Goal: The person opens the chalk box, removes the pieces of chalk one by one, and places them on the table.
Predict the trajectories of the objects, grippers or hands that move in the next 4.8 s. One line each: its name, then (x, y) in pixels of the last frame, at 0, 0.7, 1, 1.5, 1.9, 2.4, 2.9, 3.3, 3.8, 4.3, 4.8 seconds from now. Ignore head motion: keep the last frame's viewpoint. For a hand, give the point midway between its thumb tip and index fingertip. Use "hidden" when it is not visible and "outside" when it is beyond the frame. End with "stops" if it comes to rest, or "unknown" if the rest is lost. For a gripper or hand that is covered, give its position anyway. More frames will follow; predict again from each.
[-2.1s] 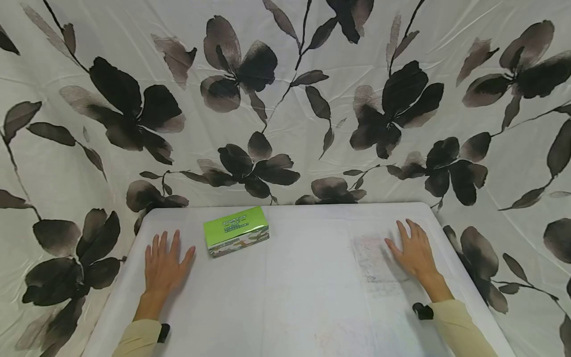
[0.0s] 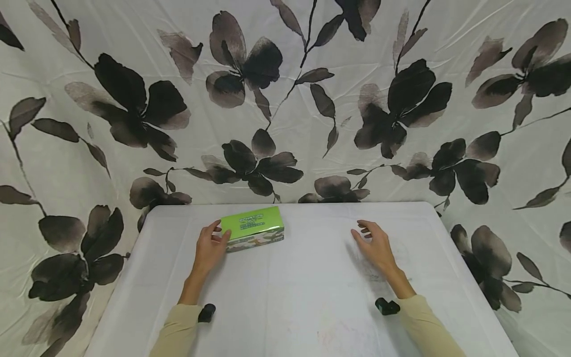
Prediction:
green cardboard chalk box: (252, 229) (269, 222) (277, 223) (286, 227) (291, 230) (294, 232) (296, 237) (296, 241) (296, 246) stops
left hand: (217, 225) (235, 215) (243, 216) (252, 219) (258, 221) (260, 222) (262, 226) (261, 231) (261, 237) (265, 242) (265, 244)
right hand: (345, 226) (323, 216) (317, 215) (309, 216) (311, 217) (312, 219) (314, 223) (314, 227) (315, 232) (303, 235) (290, 244)

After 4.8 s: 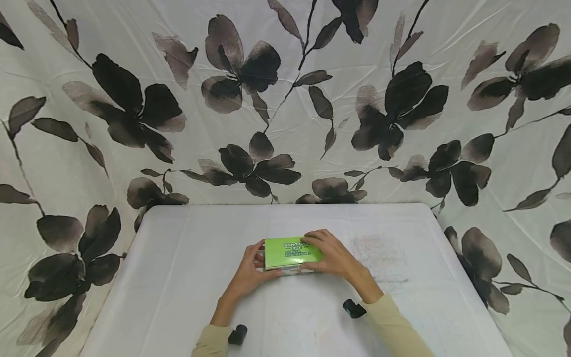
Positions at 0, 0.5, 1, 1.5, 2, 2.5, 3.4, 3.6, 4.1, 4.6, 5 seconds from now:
left hand: (266, 254) (266, 254) (266, 255) (265, 249) (260, 243) (260, 243) (259, 243) (259, 243) (259, 242) (263, 250) (268, 256)
right hand: (292, 252) (293, 252) (296, 246) (319, 234) (319, 239) (318, 230) (314, 229) (314, 230) (318, 230) (317, 240) (311, 255)

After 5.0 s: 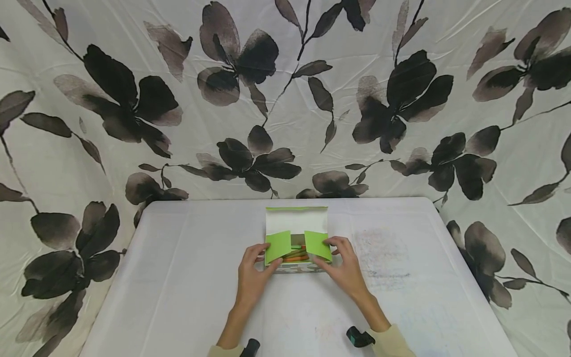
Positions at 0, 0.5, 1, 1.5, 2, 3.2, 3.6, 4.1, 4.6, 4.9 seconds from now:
left hand: (268, 251) (265, 250) (257, 252) (253, 259) (255, 262) (258, 238) stops
right hand: (311, 250) (314, 247) (325, 248) (329, 250) (324, 256) (325, 258) (321, 260) (311, 254) (296, 243) (287, 247)

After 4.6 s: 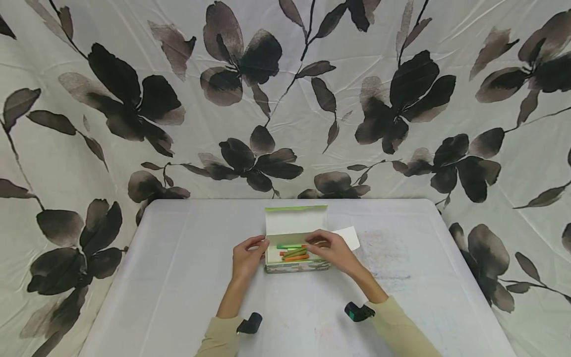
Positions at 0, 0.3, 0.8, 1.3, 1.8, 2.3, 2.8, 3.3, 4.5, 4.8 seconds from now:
olive green chalk stick: (295, 252) (295, 252) (295, 252) (297, 253) (297, 250) (309, 236) (329, 227) (354, 219) (372, 238) (370, 241)
right hand: (298, 243) (289, 247) (285, 252) (286, 256) (286, 253) (298, 237) (320, 224) (345, 215) (364, 232) (360, 237)

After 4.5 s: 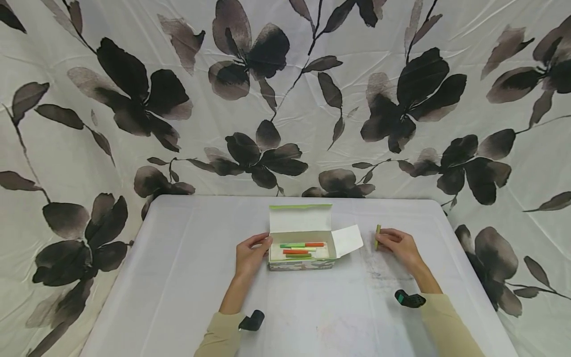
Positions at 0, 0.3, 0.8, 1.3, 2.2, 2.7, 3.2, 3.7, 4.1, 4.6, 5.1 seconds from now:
right hand: (368, 232) (364, 236) (363, 235) (363, 222) (328, 217) (305, 235) (297, 247) (298, 254) (296, 254) stops

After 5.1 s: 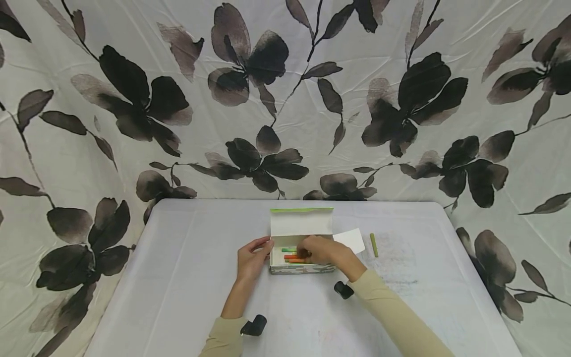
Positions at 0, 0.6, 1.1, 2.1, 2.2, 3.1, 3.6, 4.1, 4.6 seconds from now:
orange chalk stick: (297, 257) (302, 251) (320, 230) (373, 225) (376, 228) (383, 243) (380, 248) stops
right hand: (293, 260) (297, 250) (313, 233) (364, 226) (367, 229) (373, 244) (376, 240) (365, 226) (337, 224)

